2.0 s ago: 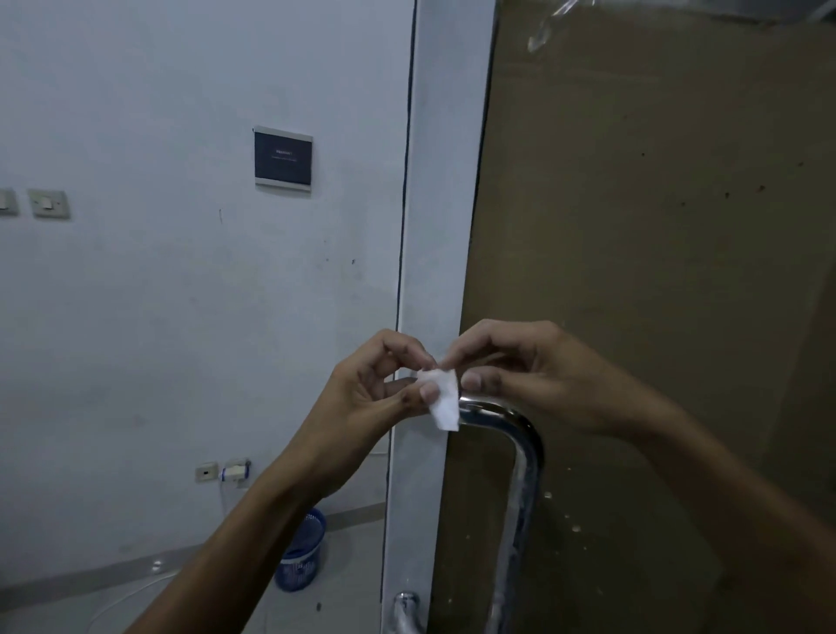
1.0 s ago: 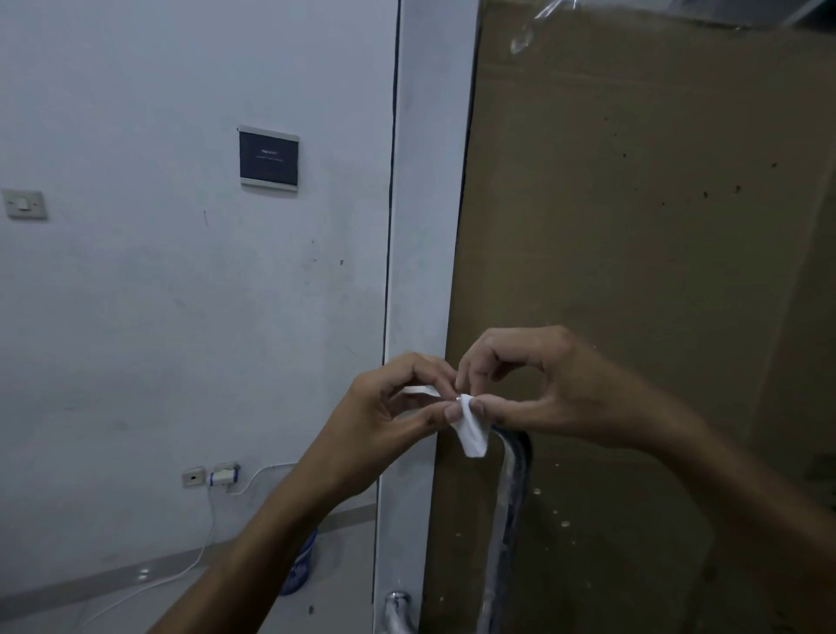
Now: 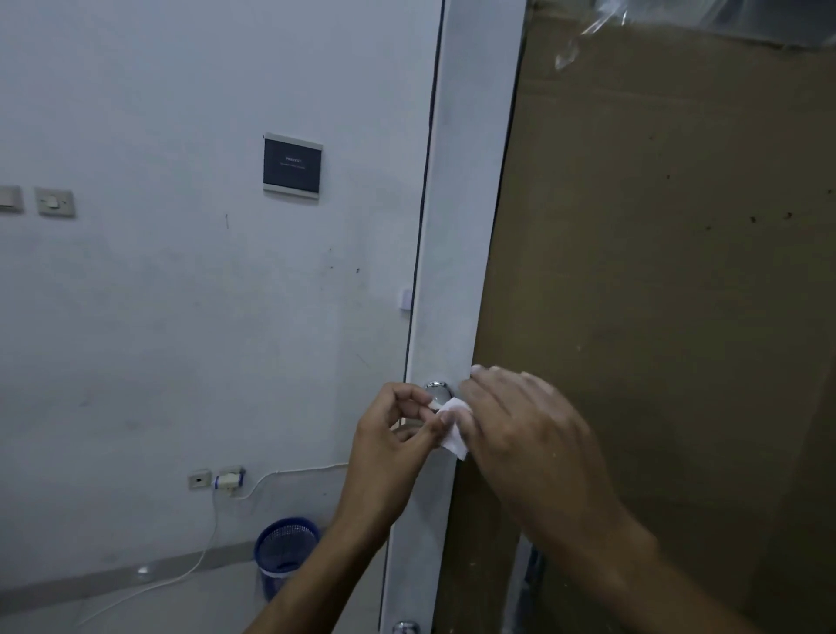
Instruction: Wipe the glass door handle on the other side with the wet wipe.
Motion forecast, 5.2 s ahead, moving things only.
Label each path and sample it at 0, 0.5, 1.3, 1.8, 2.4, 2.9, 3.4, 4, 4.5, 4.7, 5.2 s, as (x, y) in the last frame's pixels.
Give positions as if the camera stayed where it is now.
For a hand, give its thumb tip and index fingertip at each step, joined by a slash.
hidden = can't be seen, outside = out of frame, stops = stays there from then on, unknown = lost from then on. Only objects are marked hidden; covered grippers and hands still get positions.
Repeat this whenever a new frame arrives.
white wet wipe: (453, 427) (424, 406) (423, 405) (463, 442) (461, 436) (551, 482) (467, 441) (520, 461) (425, 386) (420, 410) (478, 449)
left hand: (448, 414)/(433, 402) (379, 399)/(390, 389) (375, 413)/(405, 390) (387, 408)/(406, 391) (398, 419)/(412, 396) (410, 428)/(413, 388) (409, 425)/(413, 389) (406, 428)/(410, 389) (374, 418)/(407, 390) (380, 421)/(406, 390) (385, 414)/(405, 390)
right hand: (461, 407)/(467, 394) (436, 399)/(437, 401) (460, 459)/(423, 413) (481, 452)/(469, 402) (484, 442)/(475, 401) (558, 502)/(550, 449) (488, 442)/(474, 394) (542, 486)/(509, 444) (442, 445)/(433, 400) (430, 432)/(443, 386) (462, 402)/(482, 457)

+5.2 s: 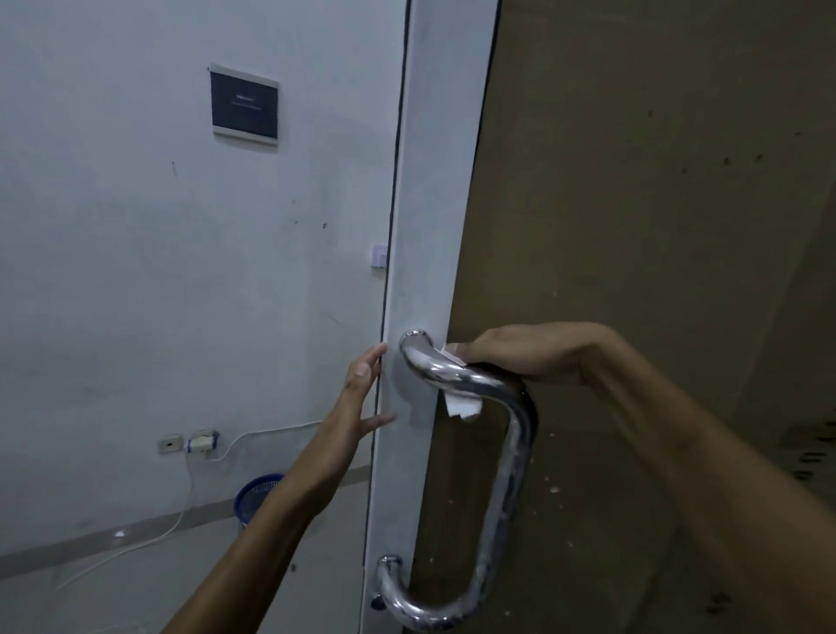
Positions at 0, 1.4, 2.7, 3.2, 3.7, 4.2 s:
white wet wipe: (460, 392) (482, 386) (508, 460) (511, 498) (504, 522) (510, 479)
left hand: (366, 362)/(384, 339) (366, 365)/(382, 335) (416, 465)/(380, 418) (415, 462)/(380, 416) (414, 462)/(381, 414) (503, 531)/(496, 469)
right hand: (443, 348)/(464, 399) (489, 386)/(487, 349) (481, 487)/(532, 439) (492, 510)/(537, 465) (522, 521)/(517, 492) (512, 475)/(534, 464)

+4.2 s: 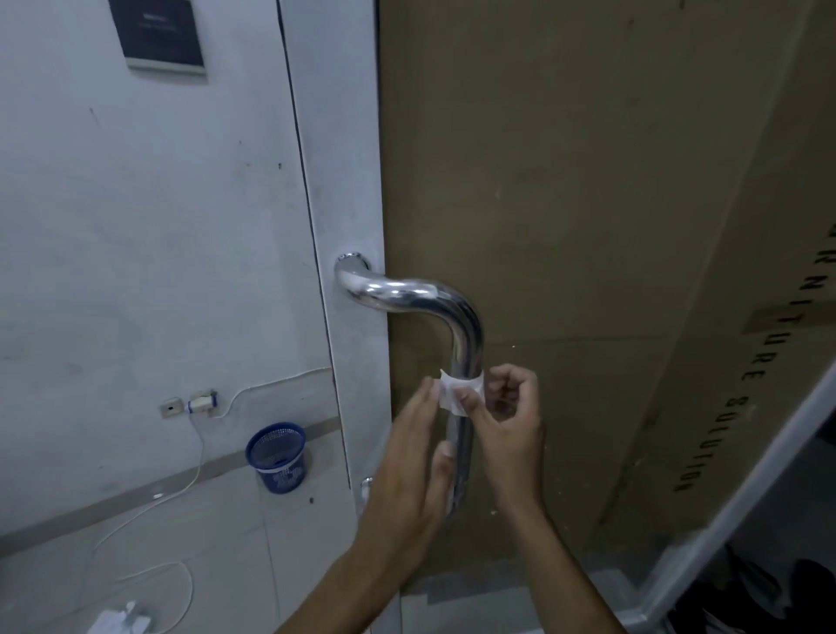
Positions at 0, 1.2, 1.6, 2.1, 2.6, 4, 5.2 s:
white wet wipe: (460, 392) (472, 394) (487, 381) (475, 346) (461, 448) (465, 479) (469, 395)
left hand: (452, 440)/(443, 384) (497, 407)/(444, 352) (526, 421)/(460, 361) (490, 343)/(490, 317) (471, 463)/(463, 426) (436, 484)/(439, 452) (398, 445)/(432, 428)
right hand: (460, 387)/(485, 375) (546, 397)/(506, 406) (565, 391)/(518, 397) (543, 388)/(501, 408) (526, 440)/(491, 437) (471, 535)/(463, 483) (448, 442)/(466, 394)

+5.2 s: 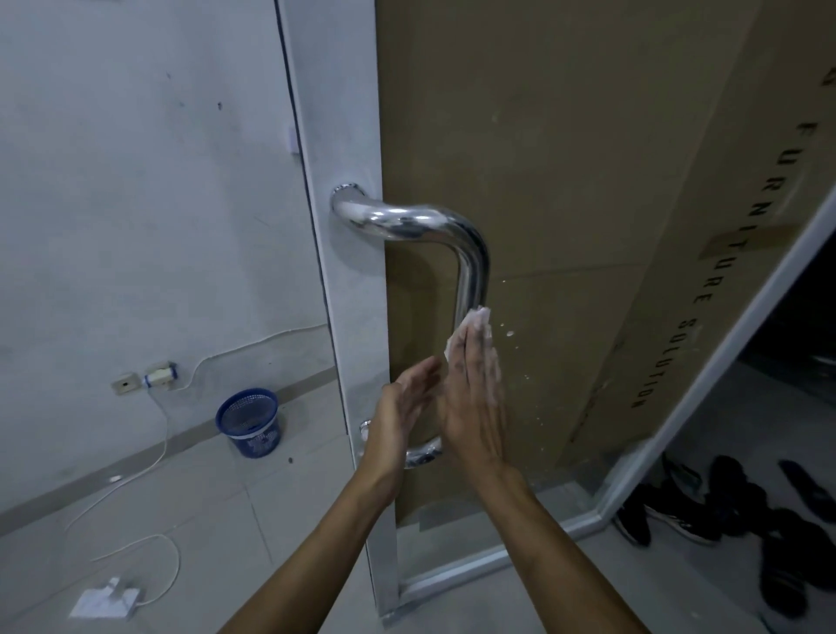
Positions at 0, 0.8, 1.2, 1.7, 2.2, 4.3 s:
white wet wipe: (469, 327) (454, 276) (447, 260) (448, 337) (448, 391) hidden
left hand: (405, 379)/(436, 361) (407, 361)/(448, 352) (409, 363)/(451, 360) (393, 373)/(428, 363) (393, 394)/(428, 386) (374, 422)/(407, 426)
right hand: (450, 373)/(468, 326) (458, 334)/(451, 283) (469, 295)/(455, 251) (440, 377)/(448, 340) (449, 440)/(446, 406) unknown

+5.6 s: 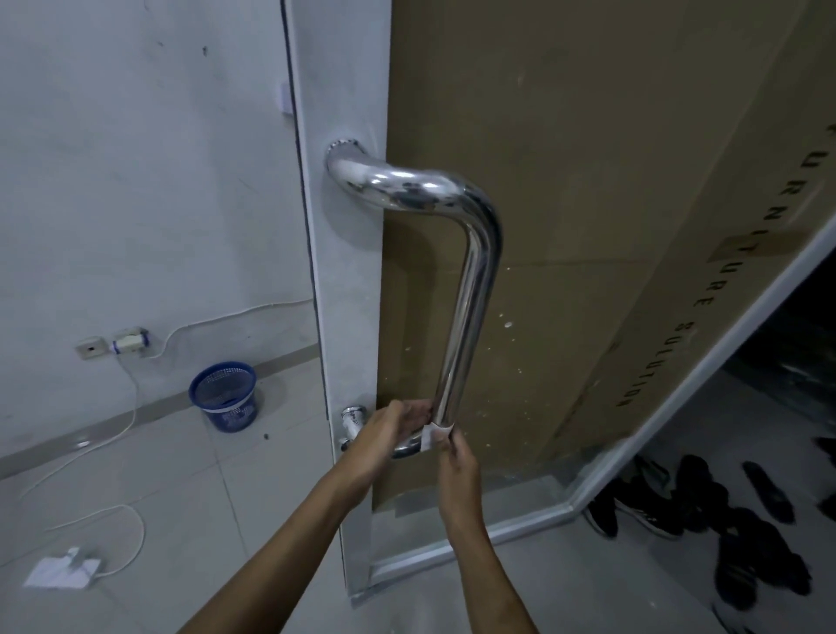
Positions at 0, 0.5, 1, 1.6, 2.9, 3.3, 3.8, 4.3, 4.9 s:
white wet wipe: hidden hidden (474, 327) (464, 365) (469, 198) (363, 182) (429, 310) (464, 291) (404, 190)

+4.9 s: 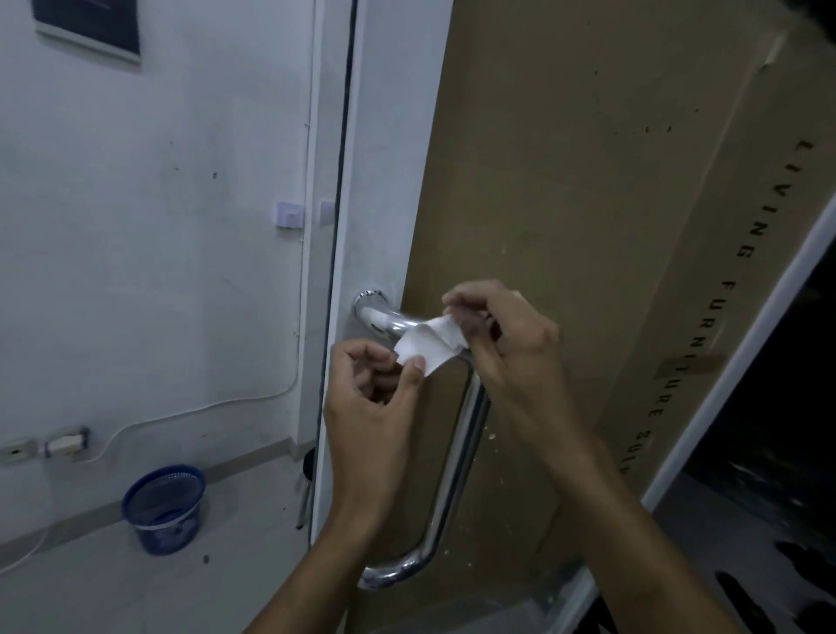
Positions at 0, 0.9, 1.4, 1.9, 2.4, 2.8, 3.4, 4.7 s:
white wet wipe: (430, 342) (424, 336) (483, 345) (472, 341) (395, 321) (458, 338) (492, 412) (451, 462)
left hand: (417, 358)/(394, 353) (408, 338)/(407, 315) (480, 349)/(450, 332) (434, 350)/(462, 311) (398, 329)/(397, 295) (437, 341)/(443, 313) (450, 410)/(500, 384) (459, 461)/(462, 478)
right hand: (460, 309)/(444, 302) (474, 238)/(461, 279) (552, 315)/(522, 334) (538, 347)/(503, 364) (534, 345)/(502, 356) (528, 350)/(473, 353) (548, 369)/(496, 369) (529, 423)/(478, 425)

